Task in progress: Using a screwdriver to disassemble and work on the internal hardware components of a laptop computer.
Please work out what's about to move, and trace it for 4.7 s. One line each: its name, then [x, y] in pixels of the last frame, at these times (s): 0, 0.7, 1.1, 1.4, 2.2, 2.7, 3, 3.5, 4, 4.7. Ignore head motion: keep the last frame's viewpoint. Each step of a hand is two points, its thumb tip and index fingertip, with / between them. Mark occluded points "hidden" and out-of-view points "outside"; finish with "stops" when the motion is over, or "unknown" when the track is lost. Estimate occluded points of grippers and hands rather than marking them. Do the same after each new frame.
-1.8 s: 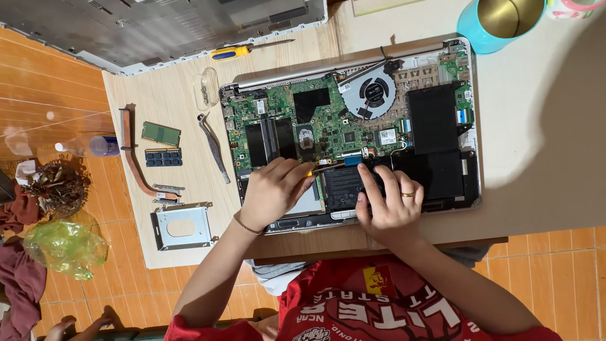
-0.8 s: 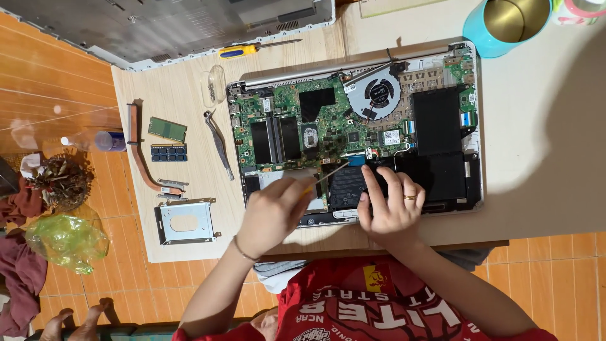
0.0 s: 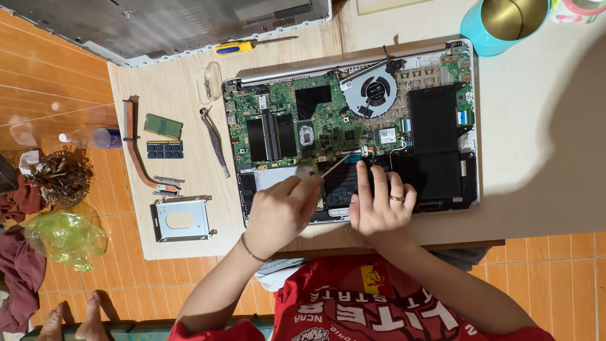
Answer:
yellow and red screwdriver: [321, 177] [339, 177] [344, 167] [343, 167] [345, 159] [346, 157] [341, 173] [351, 164] [310, 178] [313, 187]
left hand: [316, 189]/[316, 179] [342, 172]/[337, 164] [346, 167]/[342, 162] [344, 165]/[340, 160] [347, 158]/[340, 162] [347, 156]/[340, 158] [343, 174]/[342, 162] [347, 166]/[347, 155] [307, 193]/[305, 165] [310, 196]/[310, 185]

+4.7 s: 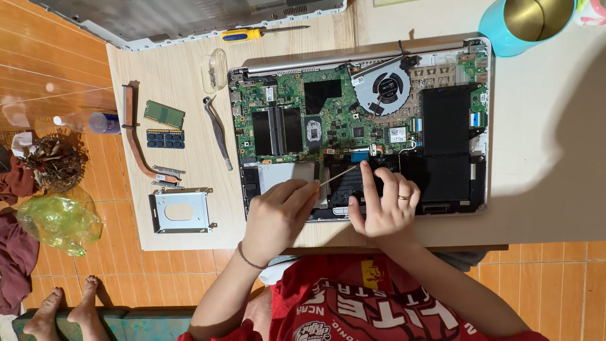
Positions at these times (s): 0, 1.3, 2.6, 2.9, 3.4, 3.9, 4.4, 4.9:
yellow and red screwdriver: [318, 187] [297, 195] [210, 176] [187, 168] [201, 166] stops
yellow and blue screwdriver: [261, 32] [261, 32] [261, 32] [261, 32] [261, 32] [269, 41] [330, 194] [340, 187]
left hand: [314, 196]/[315, 184] [298, 200]/[291, 185] [237, 187]/[233, 176] [212, 176]/[208, 164] [234, 101]/[233, 95] [246, 40]/[246, 27] [328, 206]/[323, 184] [337, 204]/[339, 184]
right hand: [354, 196]/[367, 165] [353, 197]/[363, 167] [347, 189]/[366, 154] [349, 190]/[367, 155] [352, 190]/[370, 157] [354, 191]/[372, 157] [352, 190]/[372, 153] [352, 187]/[371, 150]

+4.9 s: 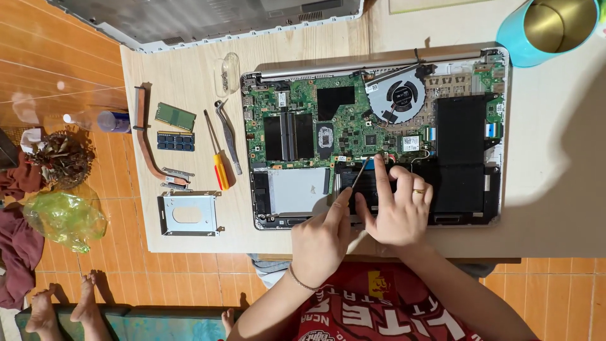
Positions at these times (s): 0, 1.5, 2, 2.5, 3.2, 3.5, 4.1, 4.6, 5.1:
yellow and blue screwdriver: [349, 193] [357, 192] [352, 192] [352, 195] [320, 202] [322, 205] [231, 177] [247, 168] [247, 168]
left hand: [345, 210]/[348, 190] [353, 222]/[352, 188] [348, 215]/[349, 187] [347, 227]/[350, 189] [315, 218]/[314, 196] [316, 224]/[317, 202] [235, 194]/[227, 179] [311, 205]/[308, 191] [335, 193]/[322, 174]
right hand: [360, 193]/[381, 158] [365, 192]/[376, 155] [357, 192]/[380, 153] [356, 193]/[377, 155] [360, 188]/[358, 157] [360, 188]/[358, 155] [360, 189]/[365, 158] [396, 210]/[399, 192] [359, 198]/[362, 168]

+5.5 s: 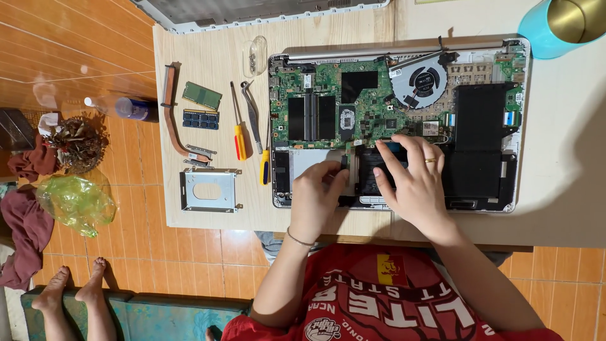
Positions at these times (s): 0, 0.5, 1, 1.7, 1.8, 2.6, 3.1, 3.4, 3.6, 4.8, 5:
left hand: [345, 173]/[339, 165] [354, 170]/[348, 171] [356, 171]/[348, 178] [351, 171]/[343, 176] [350, 172]/[342, 176] [353, 170]/[345, 178] [354, 173]/[345, 176] [354, 172]/[345, 175] [355, 171]/[346, 175] [353, 174]/[357, 138] [355, 176]/[358, 140]
right hand: [377, 169]/[381, 145] [376, 168]/[381, 143] [376, 169]/[375, 142] [375, 168]/[375, 143] [374, 169]/[375, 142] [375, 166]/[373, 141] [373, 168]/[373, 141] [365, 174]/[373, 140] [359, 182]/[374, 139] [357, 185]/[385, 132] [357, 186]/[377, 137]

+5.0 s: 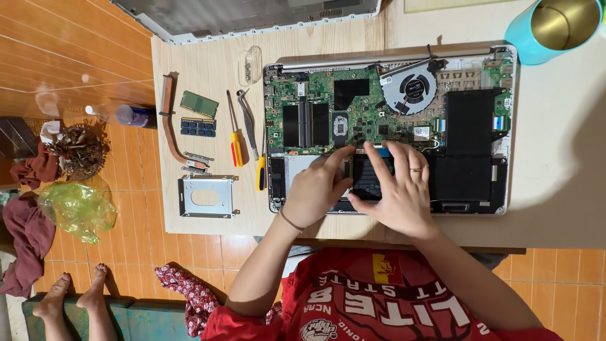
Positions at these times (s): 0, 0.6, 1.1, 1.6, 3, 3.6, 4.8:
narrow green circuit board strip: [348, 170] [349, 177] [346, 174] [347, 176] hidden [356, 187] [356, 187]
silver and black laptop cooling fan: [410, 90] [410, 90] [410, 90] [410, 90] [405, 90] [406, 96] [413, 106]
left hand: [349, 184]/[351, 148] [348, 188]/[352, 165] [349, 199]/[352, 165] [344, 185]/[345, 161] [401, 142]/[413, 124] [376, 111]/[383, 94] [379, 114]/[385, 102]
right hand: [351, 193]/[369, 145] [352, 198]/[360, 152] [353, 196]/[354, 154] [353, 196]/[356, 154] [475, 78]/[462, 62] [461, 83]/[451, 67] [465, 99]/[452, 87]

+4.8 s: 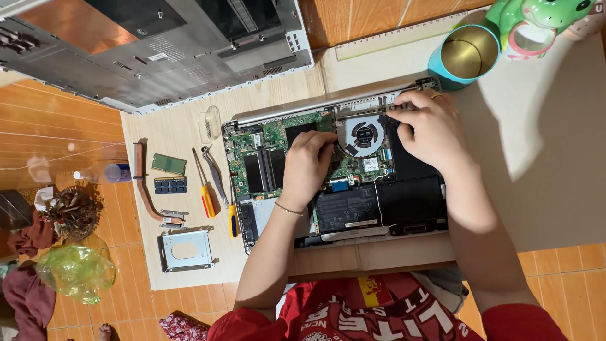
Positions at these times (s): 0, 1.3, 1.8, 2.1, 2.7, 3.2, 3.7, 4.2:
left hand: [330, 147]/[333, 137] [332, 147]/[331, 143] [330, 149]/[331, 144] [331, 149]/[329, 145] [331, 148]/[330, 143] [331, 148]/[331, 143] [345, 154]/[352, 132] [334, 159]/[356, 138]
right hand: [403, 124]/[390, 115] [395, 122]/[393, 115] [392, 121]/[391, 114] [392, 120]/[391, 115] [393, 120]/[389, 114] [392, 122]/[388, 115] [395, 120]/[389, 110] [412, 122]/[392, 113]

